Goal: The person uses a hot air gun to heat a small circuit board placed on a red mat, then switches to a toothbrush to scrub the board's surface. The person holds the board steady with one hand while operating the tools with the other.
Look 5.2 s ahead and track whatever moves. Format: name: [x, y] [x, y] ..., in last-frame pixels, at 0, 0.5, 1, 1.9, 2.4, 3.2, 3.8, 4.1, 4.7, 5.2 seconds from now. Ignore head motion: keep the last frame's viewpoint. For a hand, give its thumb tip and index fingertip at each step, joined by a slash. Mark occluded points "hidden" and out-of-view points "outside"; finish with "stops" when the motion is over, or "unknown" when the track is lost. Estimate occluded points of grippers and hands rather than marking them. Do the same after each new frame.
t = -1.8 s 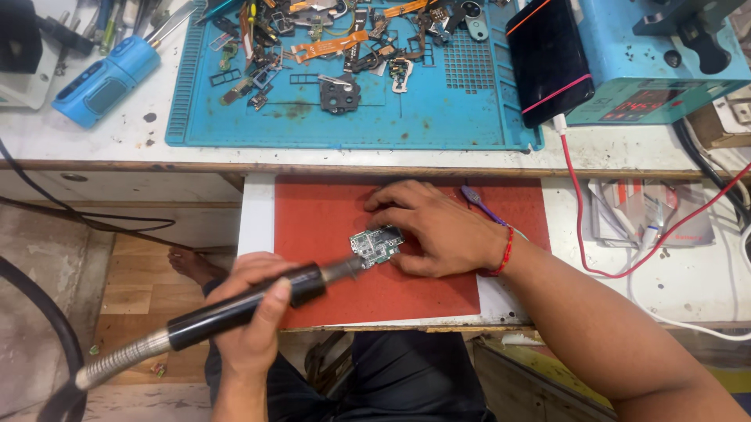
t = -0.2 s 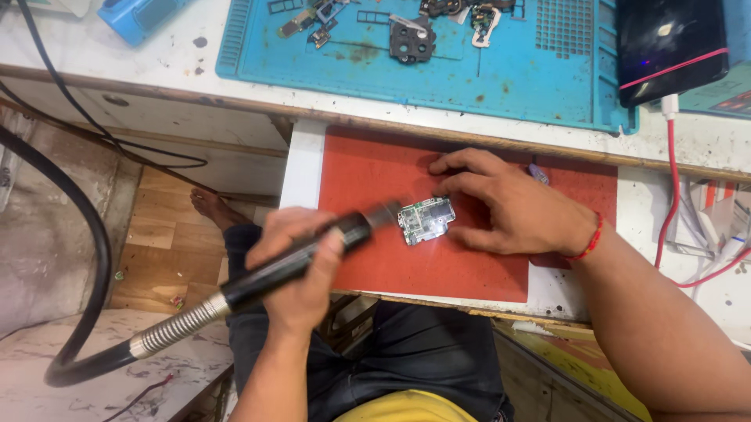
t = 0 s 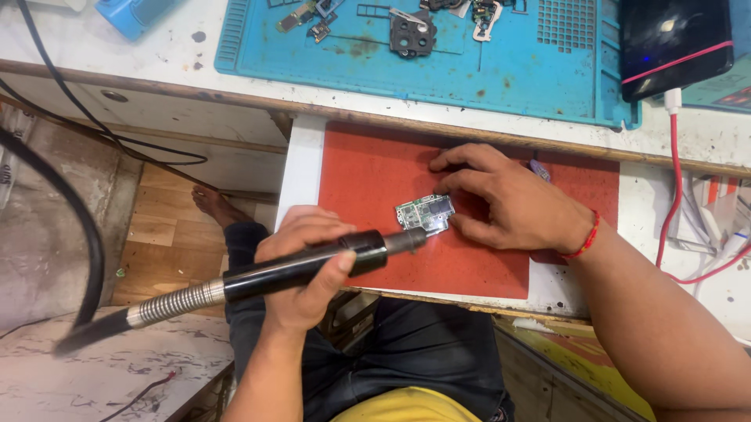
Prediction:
black hot air gun: [289, 271] [295, 272] [299, 273] [284, 253] [273, 251] [288, 255] [297, 267] [287, 256] [305, 268] [294, 266]
left hand: [344, 245]/[336, 226] [349, 242]/[341, 223] [355, 247]/[344, 224] [344, 234]/[337, 216] [332, 223]/[327, 210] [351, 239]/[343, 217] [354, 243]/[341, 218] [347, 235]/[337, 214] [365, 252]/[354, 226] [353, 246]/[345, 223]
right hand: [461, 221]/[443, 190] [448, 231]/[433, 198] [452, 229]/[435, 196] [457, 227]/[438, 196] stops

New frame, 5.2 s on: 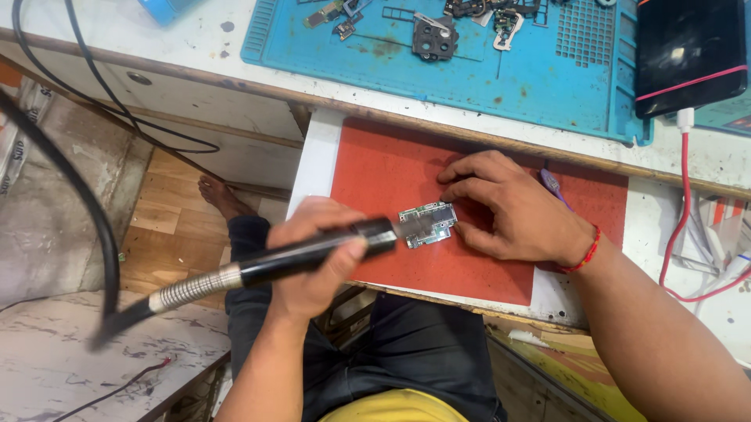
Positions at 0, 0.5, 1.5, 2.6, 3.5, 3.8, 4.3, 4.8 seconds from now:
black hot air gun: [303, 257] [303, 257] [309, 263] [306, 252] [304, 253] [316, 263] [311, 260] [318, 261]

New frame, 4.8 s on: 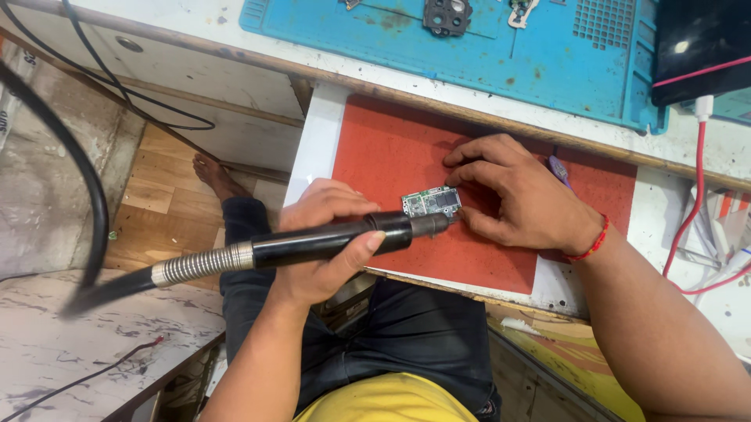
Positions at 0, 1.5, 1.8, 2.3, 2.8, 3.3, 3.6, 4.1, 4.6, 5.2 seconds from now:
black hot air gun: [317, 243] [311, 241] [311, 240] [298, 228] [294, 228] [294, 228] [303, 235] [305, 245] [312, 246] [303, 237]
small green circuit board: [431, 206] [438, 203] [437, 207] [438, 205] [442, 203] [448, 202] [447, 202] [446, 203] [448, 201] [442, 195]
left hand: [375, 230]/[367, 206] [366, 221]/[358, 202] [368, 221]/[360, 199] [357, 211]/[346, 189] [355, 213]/[348, 191] [357, 214]/[350, 194] [369, 226]/[361, 203] [366, 228]/[359, 205] [372, 231]/[362, 207] [361, 209]/[343, 187]
right hand: [466, 216]/[454, 183] [470, 220]/[452, 176] [460, 231]/[449, 182] [460, 226]/[449, 181] [466, 224]/[454, 177] [469, 221]/[451, 180] [468, 226]/[450, 178] [467, 226]/[446, 182] [470, 225]/[450, 181] [460, 221]/[449, 170]

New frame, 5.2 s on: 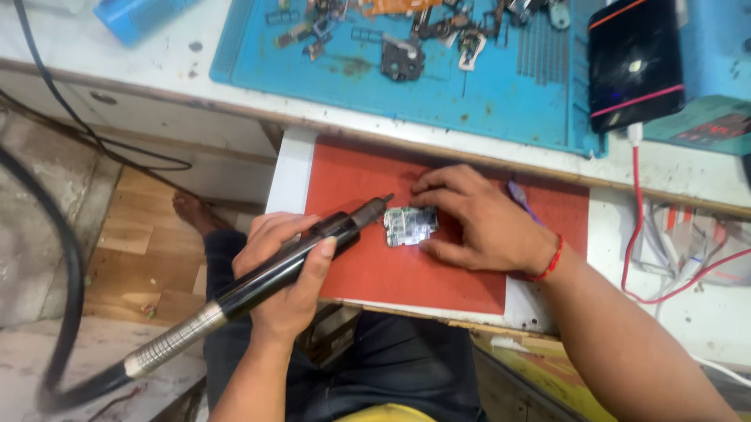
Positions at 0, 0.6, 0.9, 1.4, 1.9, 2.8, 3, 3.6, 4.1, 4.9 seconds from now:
black hot air gun: [276, 275] [287, 273] [288, 280] [293, 279] [279, 282] [285, 277] [272, 270] [284, 277] [274, 272] [262, 265]
left hand: [332, 244]/[314, 224] [351, 260]/[339, 235] [347, 262]/[334, 235] [347, 259]/[336, 236] [335, 252]/[321, 231] [348, 263]/[335, 238] [340, 257]/[330, 236] [341, 253]/[325, 231] [330, 247]/[317, 228] [326, 243]/[315, 224]
right hand: [430, 249]/[416, 201] [436, 237]/[417, 204] [432, 242]/[417, 209] [433, 243]/[419, 212] [448, 232]/[429, 201] [429, 246]/[416, 202] [434, 247]/[417, 204] [436, 247]/[416, 206] [433, 251]/[415, 209] [446, 238]/[430, 206]

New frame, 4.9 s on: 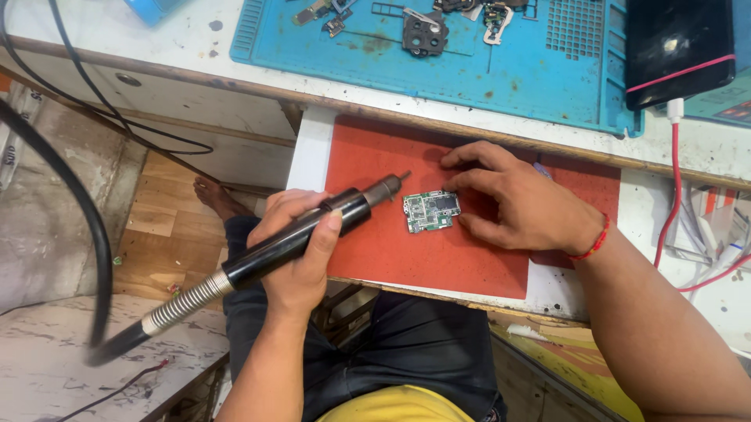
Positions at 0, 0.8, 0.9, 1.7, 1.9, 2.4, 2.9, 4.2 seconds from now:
black hot air gun: [283, 245] [293, 245] [310, 259] [305, 250] [318, 261] [286, 259] [301, 260] [299, 257]
left hand: [345, 224]/[335, 205] [357, 234]/[346, 211] [363, 239]/[351, 217] [363, 230]/[347, 206] [374, 242]/[359, 216] [338, 223]/[328, 211] [360, 243]/[350, 223] [364, 245]/[355, 222]
right hand: [466, 221]/[450, 188] [454, 225]/[440, 194] [453, 226]/[440, 194] [454, 227]/[440, 194] [454, 228]/[441, 197] [463, 228]/[459, 196] [464, 233]/[435, 194] [456, 227]/[437, 181]

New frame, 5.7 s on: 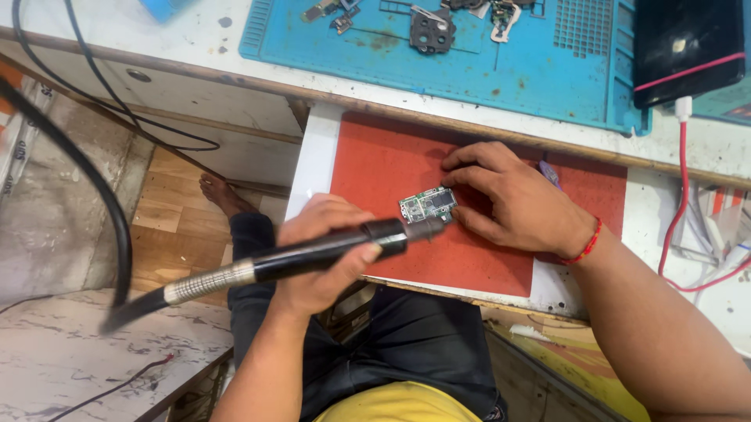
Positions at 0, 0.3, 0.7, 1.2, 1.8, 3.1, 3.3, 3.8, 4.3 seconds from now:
black hot air gun: [315, 254] [323, 255] [305, 252] [313, 259] [303, 245] [300, 253] [299, 251] [298, 261] [298, 262]
small green circuit board: [428, 206] [430, 210] [430, 210] [444, 209] [445, 204] [438, 215] stops
left hand: [374, 242]/[364, 216] [379, 237]/[363, 211] [368, 236]/[356, 213] [370, 243]/[360, 219] [362, 227]/[348, 208] [363, 239]/[355, 216] [363, 240]/[353, 217] [358, 250]/[349, 225] [356, 251]/[349, 226]
right hand: [460, 214]/[447, 182] [462, 215]/[446, 183] [466, 219]/[454, 185] [460, 230]/[446, 188] [466, 223]/[446, 183] [462, 235]/[440, 193] stops

